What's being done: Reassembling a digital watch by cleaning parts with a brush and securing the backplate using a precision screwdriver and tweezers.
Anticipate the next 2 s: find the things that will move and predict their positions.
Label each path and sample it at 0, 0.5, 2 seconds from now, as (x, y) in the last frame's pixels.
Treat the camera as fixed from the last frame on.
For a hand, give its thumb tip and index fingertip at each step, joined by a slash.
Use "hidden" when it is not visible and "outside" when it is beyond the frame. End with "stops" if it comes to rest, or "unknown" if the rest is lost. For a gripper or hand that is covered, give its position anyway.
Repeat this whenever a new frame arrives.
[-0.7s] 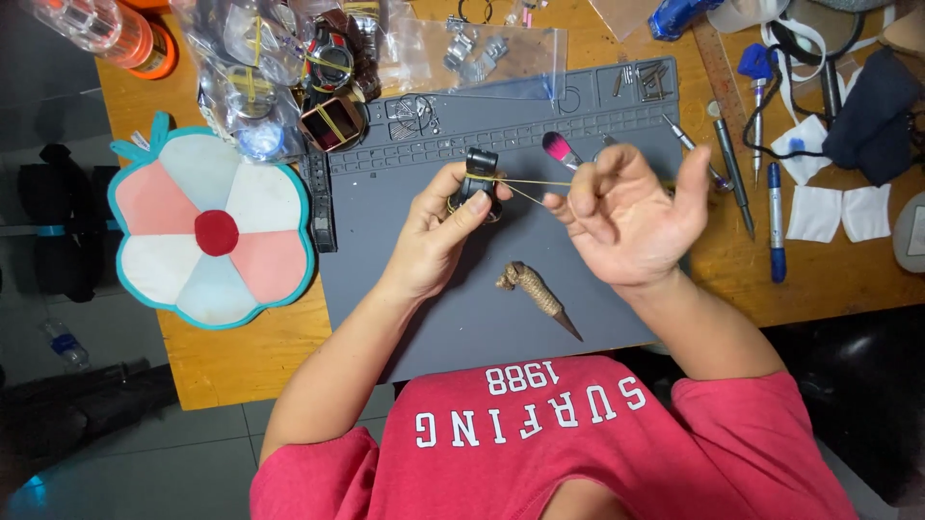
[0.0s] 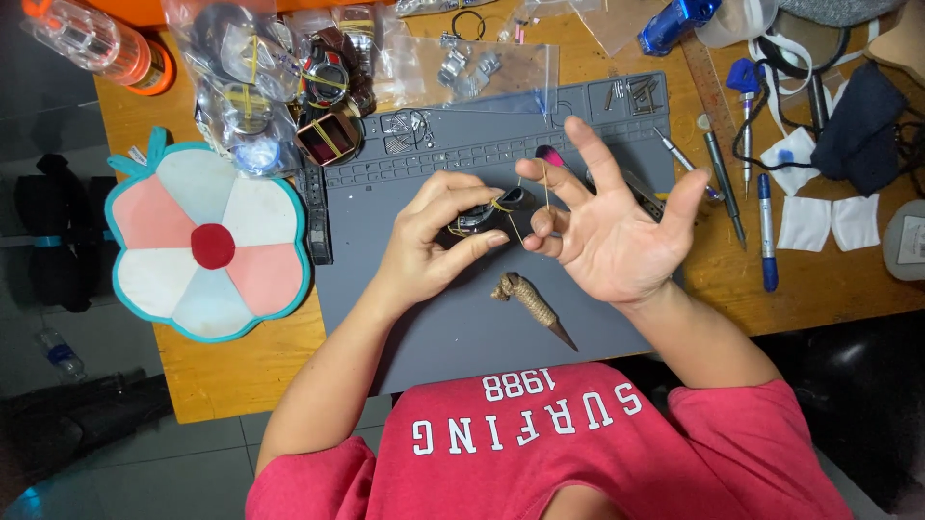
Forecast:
black digital watch: (484, 214) (494, 218) (494, 267)
yellow rubber band: (520, 224) hidden (490, 265)
left hand: (501, 237)/(498, 197) (490, 230)/(493, 209) (409, 198)/(462, 160)
right hand: (704, 175)/(571, 123) (603, 306)/(570, 161) (649, 100)/(645, 64)

